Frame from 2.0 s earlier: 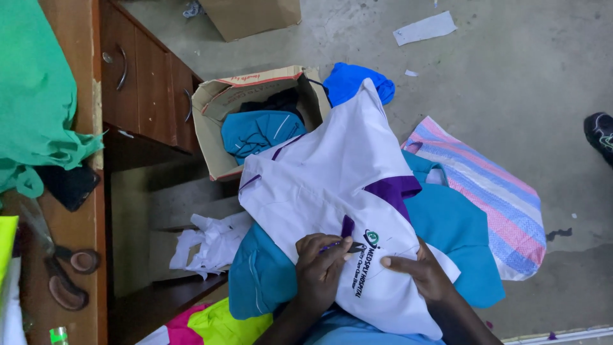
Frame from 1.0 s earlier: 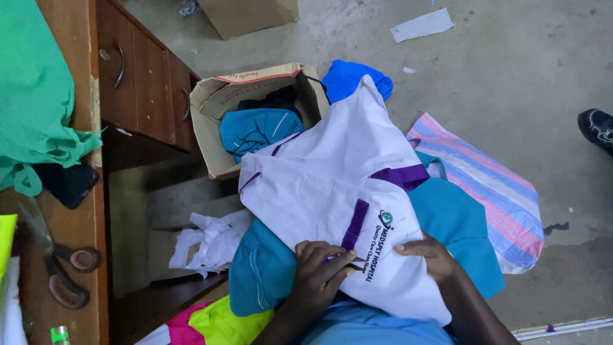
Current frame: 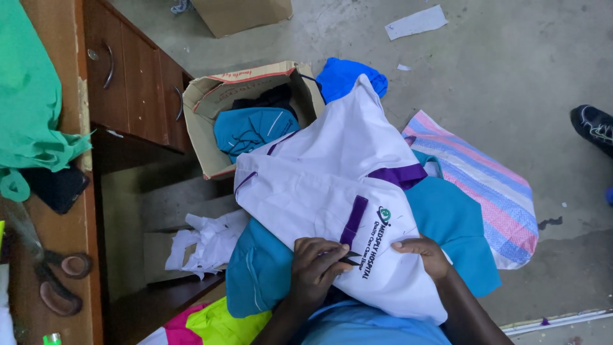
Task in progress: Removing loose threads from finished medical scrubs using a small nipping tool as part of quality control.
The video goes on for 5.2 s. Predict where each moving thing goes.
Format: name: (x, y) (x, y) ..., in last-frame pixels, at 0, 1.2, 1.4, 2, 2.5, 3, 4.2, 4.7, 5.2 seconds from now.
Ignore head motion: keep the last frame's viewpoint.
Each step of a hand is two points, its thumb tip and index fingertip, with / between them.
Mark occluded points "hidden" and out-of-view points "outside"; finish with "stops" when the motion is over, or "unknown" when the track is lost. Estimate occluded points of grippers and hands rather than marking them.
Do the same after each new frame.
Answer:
purple thread nippers: (339, 255) (342, 262) (342, 264) (348, 268) (349, 264) (343, 279) stops
left hand: (352, 265)/(347, 248) (354, 274)/(348, 257) (355, 275)/(350, 257) (359, 274)/(356, 256) (356, 270)/(350, 254) (352, 285)/(345, 267) (353, 289)/(345, 272) (352, 288)/(343, 271) (350, 286)/(343, 274)
right hand: (399, 251)/(392, 241) (393, 244)/(383, 233) (391, 243)/(379, 232) (400, 252)/(391, 242) (388, 245)/(377, 238) (393, 241)/(378, 239) (394, 239)/(373, 236) stops

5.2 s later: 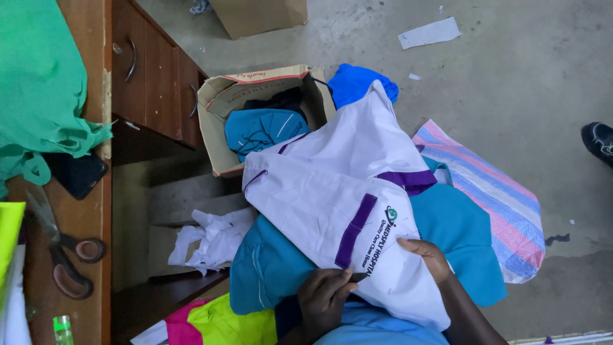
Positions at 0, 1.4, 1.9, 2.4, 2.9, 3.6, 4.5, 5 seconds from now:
purple thread nippers: (351, 278) (345, 262) (376, 277) (336, 274) (333, 285) (332, 266) (340, 258) (342, 260)
left hand: (355, 282)/(349, 270) (364, 266)/(358, 266) (376, 269)/(377, 270) (348, 274)/(348, 277) (356, 267)/(332, 288) (337, 275)/(336, 235) (343, 269)/(356, 250) (344, 272)/(359, 251)
right hand: (399, 242)/(379, 237) (394, 278)/(374, 237) (387, 278)/(371, 241) (389, 273)/(374, 235) (380, 271)/(364, 244) (394, 258)/(372, 233) (397, 249)/(376, 237) (398, 247)/(378, 236)

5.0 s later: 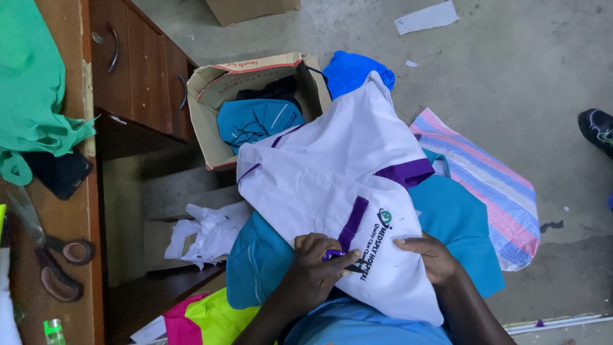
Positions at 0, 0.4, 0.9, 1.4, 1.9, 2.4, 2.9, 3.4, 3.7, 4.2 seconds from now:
purple thread nippers: (340, 259) (342, 257) (347, 261) (357, 282) (320, 263) (347, 246) (356, 242) (348, 221) (392, 271) (237, 237)
left hand: (342, 270)/(358, 250) (352, 269)/(358, 246) (354, 268)/(359, 242) (365, 264)/(369, 259) (321, 254)/(330, 228) (353, 256)/(360, 223) (373, 242)/(376, 221) (346, 213)/(347, 194) (379, 255)/(391, 236) (266, 220)/(265, 199)
right hand: (397, 243)/(377, 231) (396, 243)/(376, 233) (395, 243)/(374, 236) (394, 243)/(380, 238) (396, 244)/(375, 232) (391, 257)/(385, 216) (392, 251)/(385, 217) (401, 226)/(388, 209) (409, 212)/(378, 212) (397, 225)/(366, 217)

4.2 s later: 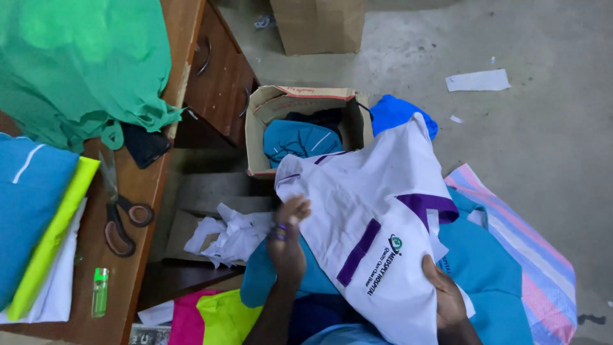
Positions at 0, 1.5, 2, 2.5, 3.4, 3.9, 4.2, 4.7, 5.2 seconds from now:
purple thread nippers: (281, 231) (315, 300) (122, 286) (108, 269) (114, 284) stops
green lighter: (100, 291) (100, 291) (100, 291) (79, 276) (374, 292) (362, 294) (368, 284) (353, 297) hidden
left hand: (305, 224)/(307, 206) (335, 304)/(353, 292) (128, 274)/(98, 270) (94, 278)/(84, 271) (372, 302)/(370, 299) (358, 272)/(355, 303) (362, 266)/(365, 294) (364, 301)/(363, 300) (358, 280)/(356, 306)
right hand: (425, 256)/(395, 244) (420, 273)/(413, 266) unknown

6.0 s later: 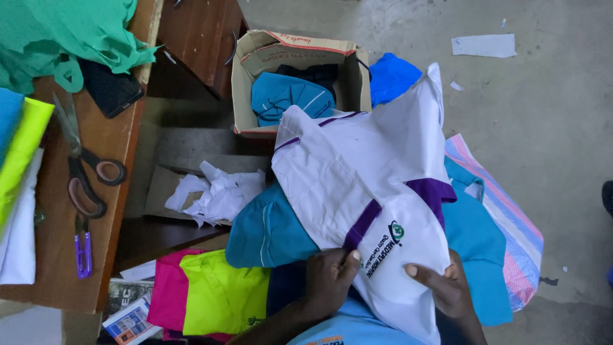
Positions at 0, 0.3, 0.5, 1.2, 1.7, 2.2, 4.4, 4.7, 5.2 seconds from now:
green lighter: hidden hidden hidden hidden hidden hidden (347, 145) (289, 174) (317, 234)
left hand: (356, 252)/(346, 275) (355, 257)/(350, 276) (357, 259)/(346, 280) (364, 252)/(352, 276) (366, 246)/(357, 270) (368, 241)/(357, 266) (362, 149)/(361, 144) (301, 175)/(295, 182) (319, 236)/(310, 238)
right hand: (405, 266)/(401, 245) (406, 266)/(404, 243) (407, 266)/(405, 242) (403, 266)/(400, 244) (399, 269)/(394, 247) (392, 277)/(395, 275) (414, 244)/(399, 233) (452, 229)/(450, 221) (464, 246)/(465, 234)

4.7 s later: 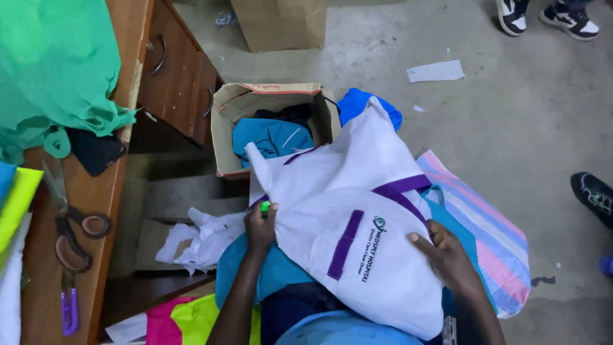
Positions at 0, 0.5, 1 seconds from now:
white scrub top with purple trim: (350, 216) (343, 228) hidden
green lighter: (264, 207) (296, 259) (38, 294)
left hand: (276, 207)/(272, 214) (298, 262)/(290, 265) (53, 298)/(13, 299)
right hand: (413, 235)/(413, 228) (436, 252)/(437, 241) unknown

